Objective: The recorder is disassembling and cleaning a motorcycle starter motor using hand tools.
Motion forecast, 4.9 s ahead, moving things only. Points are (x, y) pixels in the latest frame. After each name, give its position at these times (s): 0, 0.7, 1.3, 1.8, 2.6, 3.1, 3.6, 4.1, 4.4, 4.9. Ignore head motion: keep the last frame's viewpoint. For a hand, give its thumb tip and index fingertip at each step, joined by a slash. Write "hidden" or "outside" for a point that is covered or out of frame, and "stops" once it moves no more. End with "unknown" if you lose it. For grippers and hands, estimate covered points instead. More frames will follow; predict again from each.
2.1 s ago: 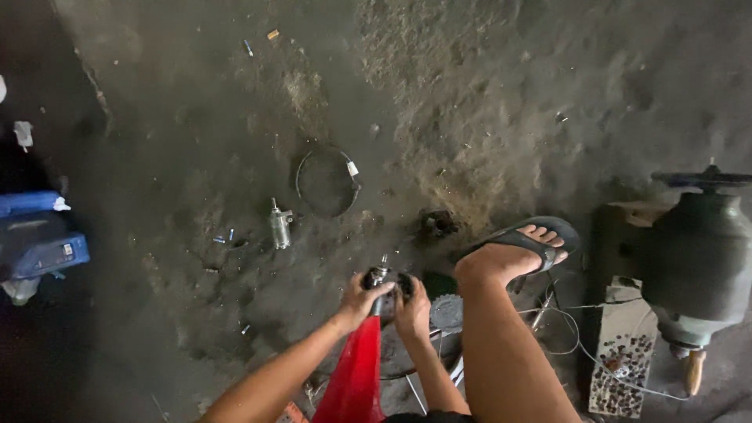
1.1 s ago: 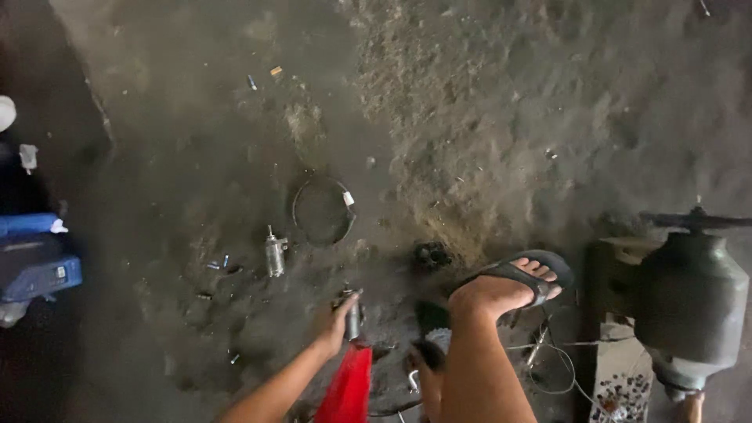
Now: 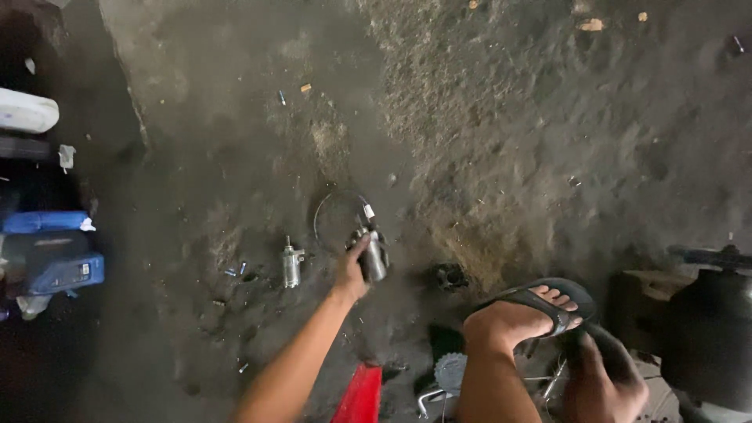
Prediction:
silver starter motor: (371, 255) (422, 237) (440, 237) (443, 243) (397, 268) (358, 255) (370, 264) (412, 272) outside outside
black cable with white connector: (344, 221) (344, 221) (344, 221) (344, 221) (344, 221) (344, 221) (344, 221) (445, 195) outside hidden
left hand: (365, 237)/(375, 232) (404, 255)/(389, 215) (411, 221)/(444, 205) (417, 228)/(448, 219) (423, 257)/(412, 263) (375, 258)/(363, 246) (389, 270)/(372, 250) (429, 262)/(435, 245) outside unknown
right hand: (470, 322)/(555, 285) (448, 278)/(456, 252) (444, 267)/(444, 244) (449, 277)/(444, 250) (472, 267)/(478, 253) (476, 260)/(480, 233) (455, 249)/(475, 223) (576, 360)/(571, 344) outside outside

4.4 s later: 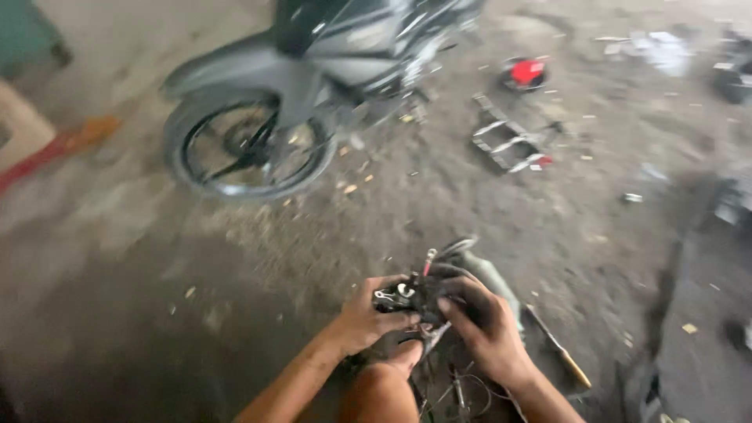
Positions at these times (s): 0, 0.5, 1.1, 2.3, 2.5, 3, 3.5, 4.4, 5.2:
silver starter motor: (397, 304) (550, 365) (538, 382) (552, 361) (559, 365) (561, 366) (558, 364) (575, 390) (573, 389)
black cable with white connector: (417, 280) outside hidden outside outside hidden hidden hidden hidden
left hand: (408, 326)/(403, 288) (560, 318)/(569, 318) (560, 346)/(556, 357) (568, 385)/(562, 341) (575, 390)/(565, 343) (580, 392)/(568, 345) (579, 388)/(561, 339) (592, 420)/(584, 354) (586, 417)/(582, 353)
right hand: (445, 310)/(439, 301) (635, 403)/(625, 388) (582, 414)/(584, 403) (571, 407)/(578, 397) (576, 409)/(585, 395) (583, 409)/(599, 396) (583, 416)/(595, 394) (591, 409)/(606, 399) (585, 406)/(605, 393)

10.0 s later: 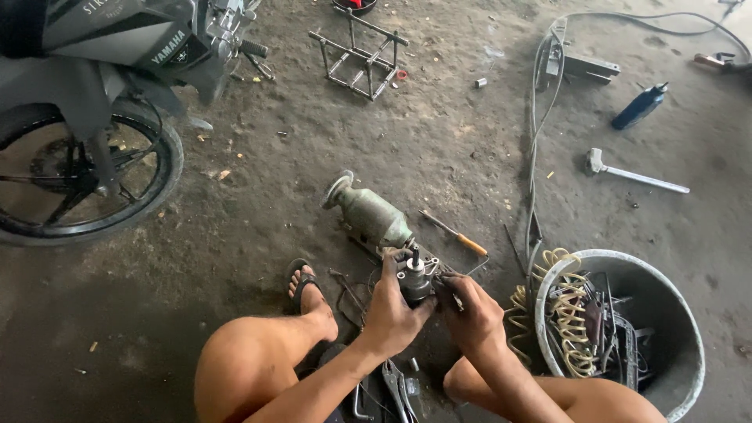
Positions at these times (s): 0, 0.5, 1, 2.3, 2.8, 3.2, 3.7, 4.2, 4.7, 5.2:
silver starter motor: (415, 281) (416, 282) (421, 285) (414, 284) (406, 289) (402, 298) (401, 297) (387, 273) (371, 280) (375, 283)
black cable with white connector: hidden hidden hidden hidden (433, 310) (426, 317) (425, 312) (409, 287) (393, 296) (381, 325)
left hand: (433, 299)/(416, 254) (433, 301)/(416, 256) (438, 302)/(420, 262) (432, 296)/(406, 251) (436, 268)/(411, 233) (431, 263)/(415, 268) (429, 258)/(422, 256) (402, 235)/(392, 234) (383, 246)/(382, 237) (394, 252)/(392, 244)
right hand: (445, 299)/(446, 282) (439, 301)/(444, 275) (445, 278)/(446, 283) (439, 285)/(444, 274) (446, 267)/(450, 262) (438, 273)/(443, 267) (431, 265)/(432, 260) (402, 305)/(406, 293) (394, 355)/(396, 352) (410, 293)/(405, 291)

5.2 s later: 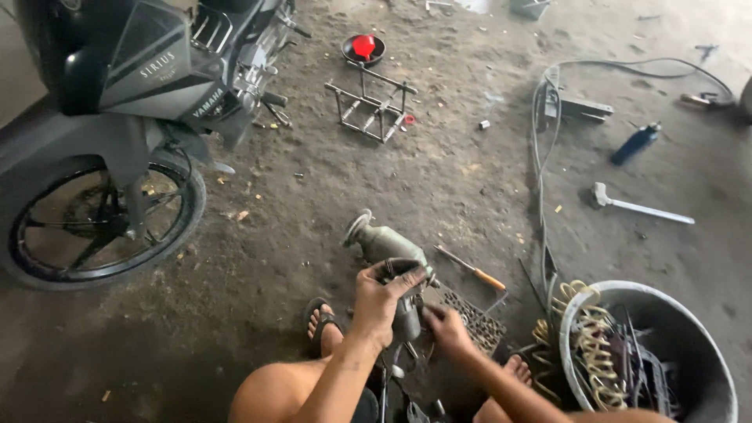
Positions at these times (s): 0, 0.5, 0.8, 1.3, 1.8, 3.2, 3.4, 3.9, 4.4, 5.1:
silver starter motor: (403, 308) (413, 327) (423, 333) (423, 332) (424, 332) (422, 329) (422, 330) (423, 322) stops
black cable with white connector: (411, 349) (437, 337) (442, 343) (447, 338) (457, 340) (448, 337) (445, 338) (442, 313) (445, 303) (442, 314)
left hand: (421, 277)/(418, 269) (445, 308)/(445, 297) (453, 316)/(452, 308) (452, 316)/(450, 308) (452, 315)/(450, 309) (448, 308)/(446, 304) (448, 299)/(445, 297) (420, 279)/(423, 289) (433, 285)/(433, 292) (436, 287)/(433, 293)
right hand: (427, 319)/(422, 318) (456, 317)/(459, 308) (454, 323)/(456, 309) (454, 323)/(458, 317) (455, 323)/(462, 316) (454, 318)/(451, 308) (453, 315)/(453, 307) (449, 331)/(448, 314) stops

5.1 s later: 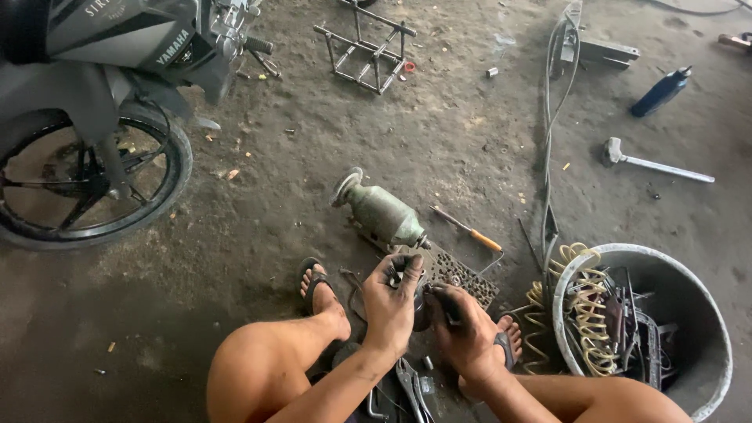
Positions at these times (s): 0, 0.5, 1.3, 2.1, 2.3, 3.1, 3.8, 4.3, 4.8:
silver starter motor: (410, 300) (411, 298) (412, 294) (408, 291) (408, 291) (407, 293) (406, 295) (414, 296) (421, 267)
black cable with white connector: (428, 290) (429, 287) (427, 287) (360, 307) (359, 309) (384, 336) (395, 333) (388, 334) hidden
left hand: (421, 263)/(419, 268) (425, 265)/(422, 264) (421, 259)/(417, 260) (416, 253)/(408, 251) (417, 254)/(408, 250) (416, 254)/(407, 248) (416, 251)/(408, 246) (428, 280)/(421, 236) (455, 287)/(431, 239)
right hand: (434, 310)/(439, 289) (434, 306)/(439, 289) (432, 305)/(437, 279) (422, 303)/(427, 279) (420, 299)/(428, 281) (421, 303)/(427, 277) (423, 295)/(431, 280) (433, 291)/(426, 284) (445, 284)/(441, 272)

